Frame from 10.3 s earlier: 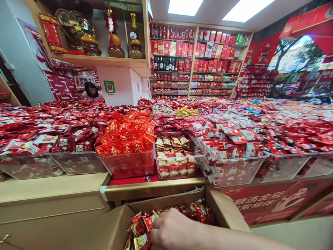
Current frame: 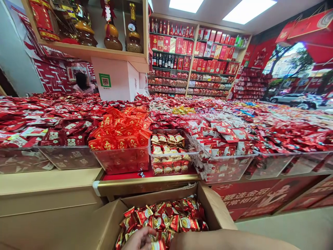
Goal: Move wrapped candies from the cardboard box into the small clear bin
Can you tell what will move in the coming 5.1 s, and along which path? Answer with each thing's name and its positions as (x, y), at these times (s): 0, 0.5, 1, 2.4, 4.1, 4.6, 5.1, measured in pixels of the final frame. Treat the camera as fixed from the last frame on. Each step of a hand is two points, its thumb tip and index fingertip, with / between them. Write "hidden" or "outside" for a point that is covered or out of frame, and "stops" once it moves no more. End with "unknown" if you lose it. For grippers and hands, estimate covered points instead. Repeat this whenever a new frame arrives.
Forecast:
handful of red and gold wrapped candies: (156, 245) (152, 237) (147, 228) (142, 211) hidden (141, 216) hidden

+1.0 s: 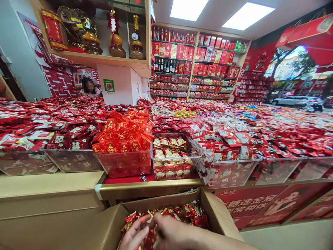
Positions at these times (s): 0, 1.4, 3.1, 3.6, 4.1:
handful of red and gold wrapped candies: (149, 235) (144, 217) hidden (143, 222) hidden
left hand: (148, 225)/(151, 216) (149, 216)/(146, 212) unknown
right hand: (157, 248)/(152, 227) (150, 222)/(154, 221) (183, 156)/(180, 154) (147, 241)/(150, 228) (149, 231)/(151, 231)

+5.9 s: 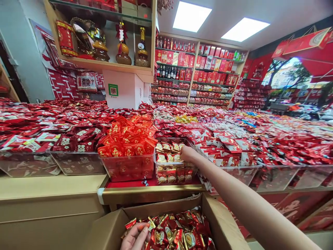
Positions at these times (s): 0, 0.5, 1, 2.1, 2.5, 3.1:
handful of red and gold wrapped candies: hidden (145, 229) (149, 219) (144, 222) (143, 225) (145, 226)
right hand: (183, 158)/(181, 156) (151, 224)/(156, 214) (157, 214)/(159, 210) (155, 237)/(154, 244) (152, 228)/(155, 223) (149, 236)/(153, 225)

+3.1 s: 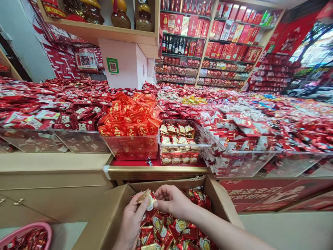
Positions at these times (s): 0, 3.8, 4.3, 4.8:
left hand: (149, 197)/(149, 191) (158, 209)/(155, 211) (154, 197)/(154, 197) (146, 194)/(147, 195)
right hand: (152, 210)/(155, 200) (156, 215)/(154, 208) (156, 196)/(157, 189) (159, 184)/(161, 190)

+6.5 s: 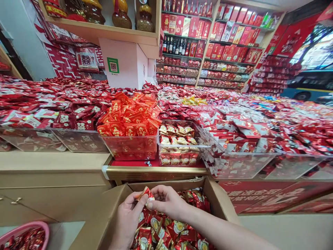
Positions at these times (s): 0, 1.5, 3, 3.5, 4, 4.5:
red and gold wrapped candy: hidden hidden hidden hidden (152, 221) (156, 200)
left hand: (146, 195)/(146, 193) (153, 201)/(154, 200) unknown
right hand: (148, 207)/(149, 199) (191, 138)/(189, 137) (171, 212)/(170, 206) outside (176, 240)/(176, 239) (162, 200)/(165, 198)

